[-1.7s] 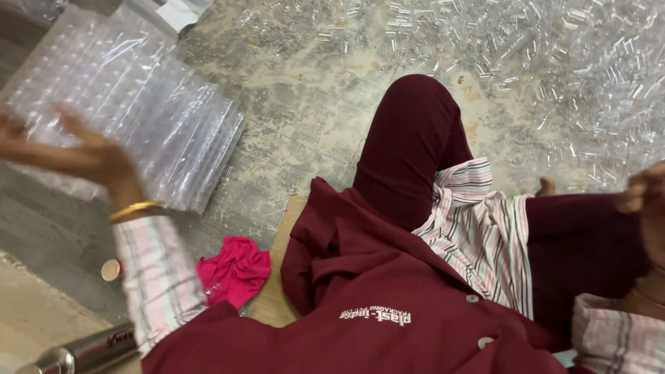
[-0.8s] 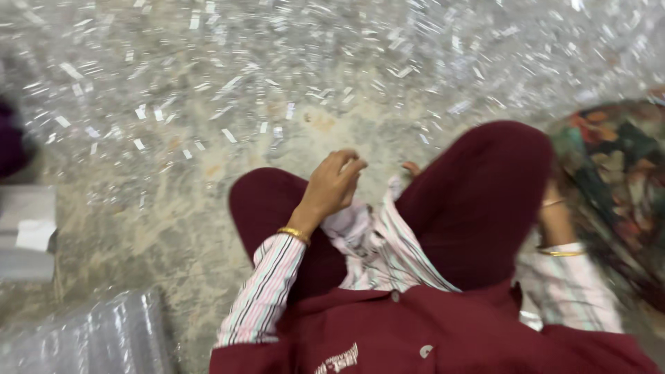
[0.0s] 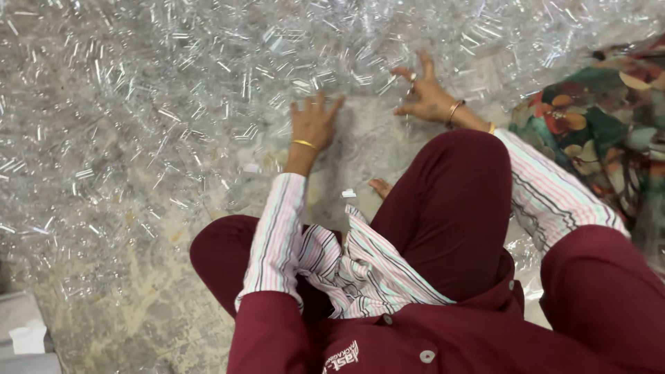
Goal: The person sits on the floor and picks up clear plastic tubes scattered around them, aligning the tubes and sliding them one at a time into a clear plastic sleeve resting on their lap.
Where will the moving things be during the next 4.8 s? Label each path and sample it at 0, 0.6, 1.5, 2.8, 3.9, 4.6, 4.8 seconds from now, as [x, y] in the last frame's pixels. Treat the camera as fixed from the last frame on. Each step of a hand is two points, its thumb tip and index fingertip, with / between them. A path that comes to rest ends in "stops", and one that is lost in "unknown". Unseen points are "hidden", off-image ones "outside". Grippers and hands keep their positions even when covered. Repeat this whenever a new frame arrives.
bunch of clear plastic tubes: hidden hidden [293, 125] [303, 126] [295, 113] [306, 118] [317, 106]
left hand: [331, 121]/[346, 91] [263, 116]/[256, 117] [256, 137]/[253, 137] [287, 119]/[276, 104] [273, 134]/[257, 113] [296, 135]/[276, 106] [263, 136]/[246, 113]
right hand: [387, 113]/[383, 61] [320, 93]/[327, 53] [310, 135]/[300, 105] [290, 144]/[296, 107] [299, 121]/[290, 94] [315, 98]/[288, 106] [323, 83]/[301, 89]

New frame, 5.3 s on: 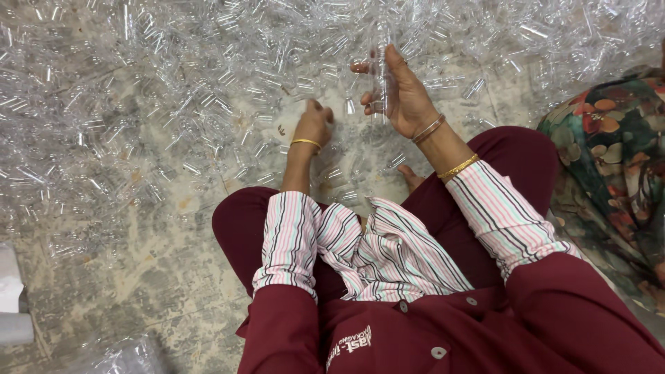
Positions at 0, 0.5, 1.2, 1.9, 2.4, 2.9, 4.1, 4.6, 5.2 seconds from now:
bunch of clear plastic tubes: [380, 75] [372, 83] [440, 41] [450, 43] [347, 119] [345, 83] [317, 171] [341, 163] [313, 146]
clear plastic sleeve: hidden hidden hidden hidden hidden hidden hidden [556, 365] [541, 361]
left hand: [324, 119]/[331, 105] [355, 98]/[345, 70] [380, 74]/[380, 57] [387, 92]/[382, 51] [336, 149]/[332, 119] [250, 110]/[268, 48] [307, 184]/[299, 152] [324, 194]/[313, 160] [317, 187]/[301, 158]
right hand: [395, 49]/[370, 57] [382, 62]/[357, 70] [472, 17]/[423, 12] [470, 11]/[441, 11] [353, 106]/[345, 114] [388, 54]/[351, 70] [392, 157]/[386, 144] [630, 46]/[651, 34] [598, 156]/[600, 152]

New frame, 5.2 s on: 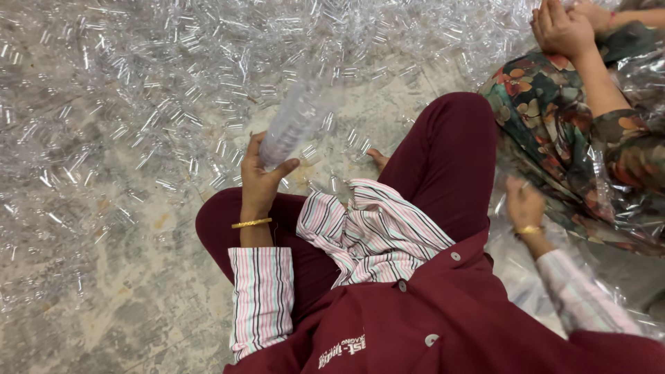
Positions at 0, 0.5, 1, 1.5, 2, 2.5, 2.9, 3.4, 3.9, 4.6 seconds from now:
bunch of clear plastic tubes: [291, 123] [266, 124] [278, 169] [271, 164] [149, 192] [292, 170] [235, 110] [314, 155] [344, 185] [343, 177]
clear plastic sleeve: [525, 265] [416, 153] [389, 150] [399, 155] [368, 141] [310, 124] [254, 110] [287, 181] [312, 223] [320, 213]
left hand: [300, 162]/[281, 136] [331, 165]/[320, 150] [321, 160]/[301, 149] [327, 167]/[305, 150] [267, 173]/[234, 162] [273, 203]/[251, 192] [261, 199]/[254, 190] [321, 213]/[306, 191] [376, 284]/[373, 264] [212, 140]/[169, 136]
right hand: [522, 92]/[523, 90] [347, 154]/[347, 151] [323, 151]/[337, 144] [330, 152]/[364, 154] [366, 113]/[387, 112] [382, 123]/[347, 86] [338, 187]/[277, 165] [325, 291]/[248, 285] [306, 253]/[280, 216] [357, 157]/[343, 126]

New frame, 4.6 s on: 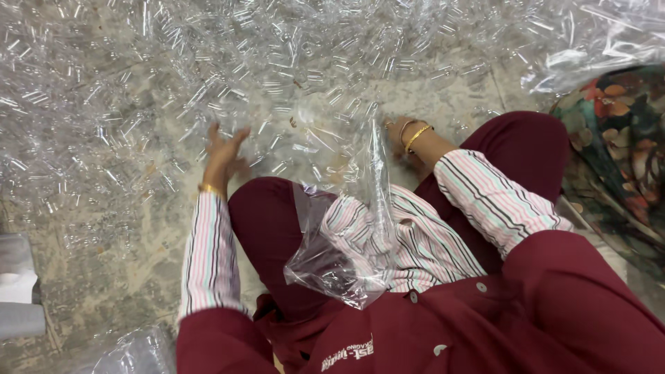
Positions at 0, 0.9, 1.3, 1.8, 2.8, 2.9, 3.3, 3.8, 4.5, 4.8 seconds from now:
bunch of clear plastic tubes: hidden [362, 71] [355, 64] [360, 50] [365, 82] [365, 83] [360, 75] [372, 53] [370, 52] [378, 48]
left hand: [252, 126]/[213, 116] [306, 75]/[285, 52] [326, 79]/[306, 62] [321, 72]/[319, 55] [337, 90]/[335, 59] [337, 91]/[340, 63] [325, 74]/[293, 39] [324, 67]/[320, 50] [337, 61]/[340, 41] [356, 73]/[352, 45]
right hand: [396, 161]/[387, 124] [351, 80]/[370, 62] [352, 74]/[362, 42] [378, 42]/[379, 26] [347, 94]/[353, 67] [349, 96]/[356, 74] [347, 84]/[347, 64] [378, 35]/[359, 45] [387, 33]/[355, 42] [402, 25]/[369, 29]

